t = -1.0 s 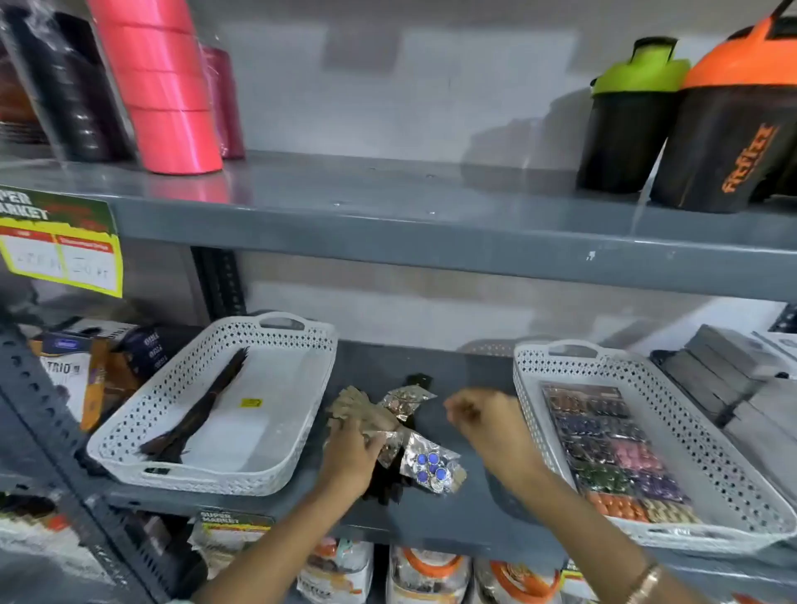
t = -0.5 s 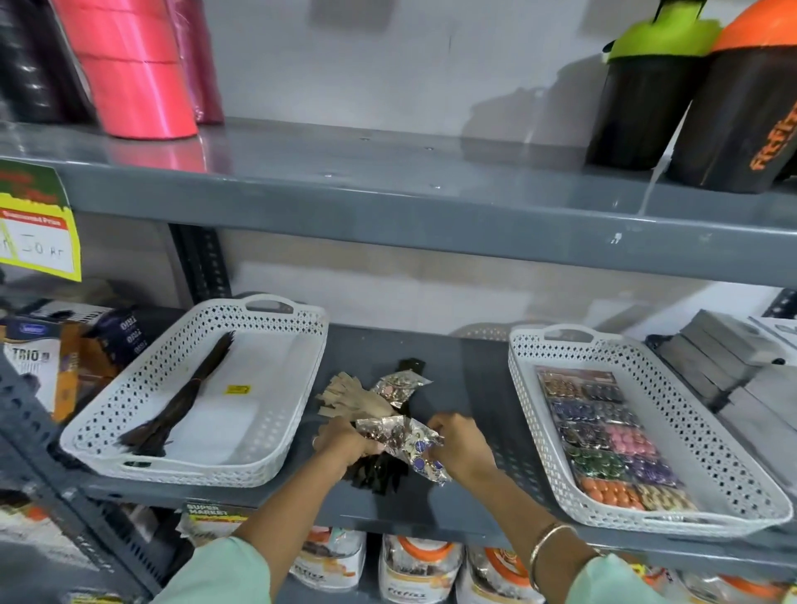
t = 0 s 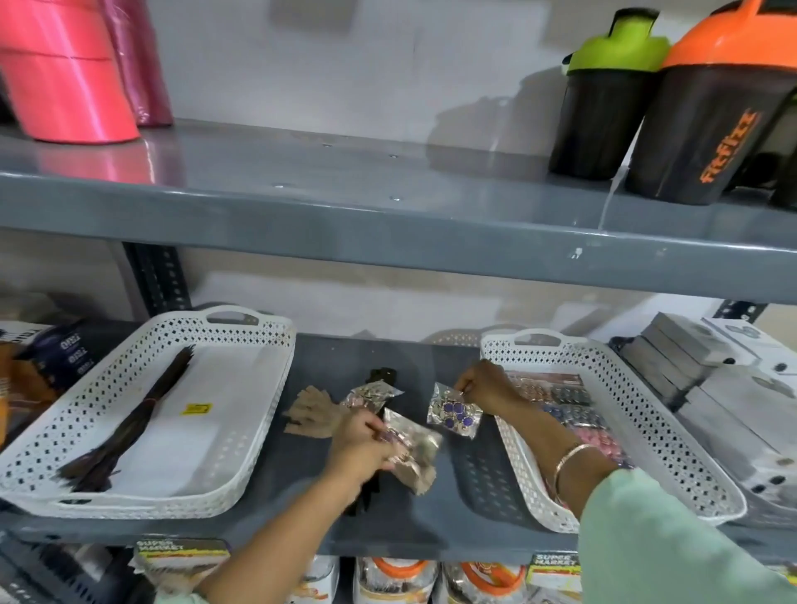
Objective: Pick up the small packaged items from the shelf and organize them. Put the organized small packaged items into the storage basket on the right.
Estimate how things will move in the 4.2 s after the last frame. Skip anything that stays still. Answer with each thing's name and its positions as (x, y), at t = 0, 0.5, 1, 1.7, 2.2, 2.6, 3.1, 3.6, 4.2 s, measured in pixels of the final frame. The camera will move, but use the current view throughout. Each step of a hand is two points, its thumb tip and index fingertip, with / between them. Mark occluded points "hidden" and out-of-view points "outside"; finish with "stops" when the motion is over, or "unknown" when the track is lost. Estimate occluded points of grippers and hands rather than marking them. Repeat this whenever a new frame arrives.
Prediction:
packet of silver buttons: (411, 451) (469, 490) (450, 484) stops
packet of gold buttons: hidden hidden (376, 383) (452, 429) (457, 433) stops
packet of copper-pink buttons: (371, 396) (371, 396) (364, 403) (376, 365) (444, 390) (442, 397) stops
bundle of beige zippers: (326, 418) (326, 418) (326, 418) (326, 418) (326, 418) (367, 419) (364, 415) (403, 425) (329, 444)
bundle of black zippers: (370, 479) (370, 479) (370, 479) (370, 479) (370, 479) (370, 479) (360, 466) (360, 452) (310, 435)
left hand: (392, 453)/(382, 434) (449, 474)/(444, 469) (337, 384)/(338, 383) (368, 361)/(367, 358) (429, 373)/(426, 379) (327, 412)/(339, 413) (342, 436)/(351, 439) (361, 413)/(376, 402) (303, 416)/(314, 419)
right hand: (467, 397)/(457, 391) (457, 398)/(449, 403) (382, 391)/(399, 391) (464, 421)/(461, 416) (477, 397)/(476, 390) (376, 398)/(359, 408) (351, 405)/(358, 403) (415, 400)/(399, 378) (354, 416)/(345, 390)

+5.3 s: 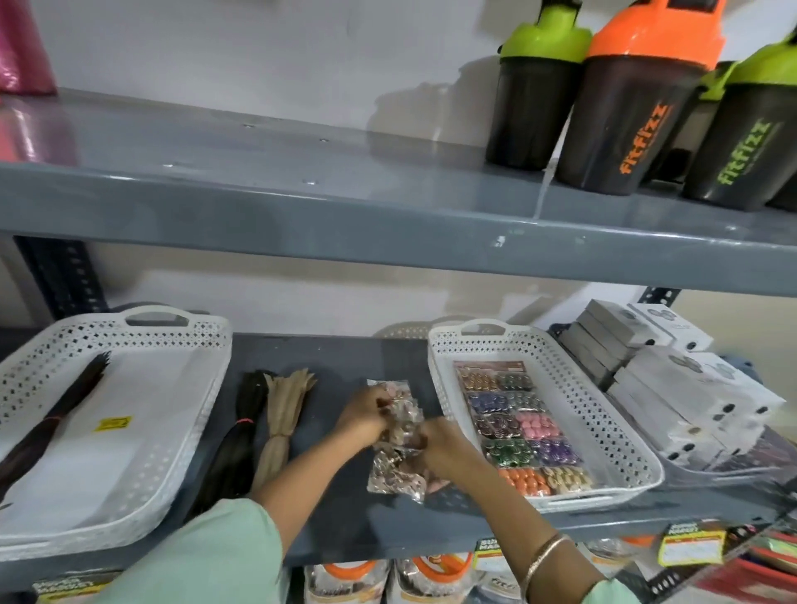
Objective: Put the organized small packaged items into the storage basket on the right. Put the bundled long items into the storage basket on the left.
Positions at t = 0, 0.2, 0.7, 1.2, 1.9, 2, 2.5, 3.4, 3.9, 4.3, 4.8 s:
packet of blue buttons: (403, 420) (403, 420) (403, 420) (403, 420) (389, 429) (385, 419) (529, 392) (525, 405) stops
packet of silver buttons: (398, 473) (461, 412) (557, 443) (547, 440) stops
packet of gold buttons: (401, 426) (414, 398) (516, 450) (504, 445) stops
packet of copper-pink buttons: (389, 390) (389, 390) (389, 390) (389, 390) (375, 385) (367, 376) (469, 369) (487, 407) stops
bundle of beige zippers: (279, 430) (279, 430) (279, 430) (279, 430) (279, 430) (279, 430) (279, 430) (279, 430) (272, 449) (286, 434) (148, 383)
bundle of black zippers: (239, 442) (239, 442) (239, 442) (239, 442) (239, 442) (239, 442) (239, 442) (239, 442) (237, 464) (251, 455) (82, 400)
left hand: (392, 414)/(396, 411) (419, 377)/(419, 379) (496, 430)/(491, 413) (437, 361)/(439, 373) (361, 383)/(367, 386) (362, 374)/(357, 372) (464, 365)/(461, 362) (426, 357)/(417, 340) (243, 429)/(256, 413) (261, 433)/(268, 405) (116, 377)/(128, 346)
right hand: (412, 465)/(417, 458) (485, 404)/(481, 397) (569, 433)/(566, 429) (520, 366)/(513, 361) (387, 425)/(400, 406) (387, 408)/(394, 405) (543, 382)/(538, 383) (498, 352)/(491, 354) (275, 439)/(285, 440) (279, 414)/(283, 375) (153, 364)/(155, 321)

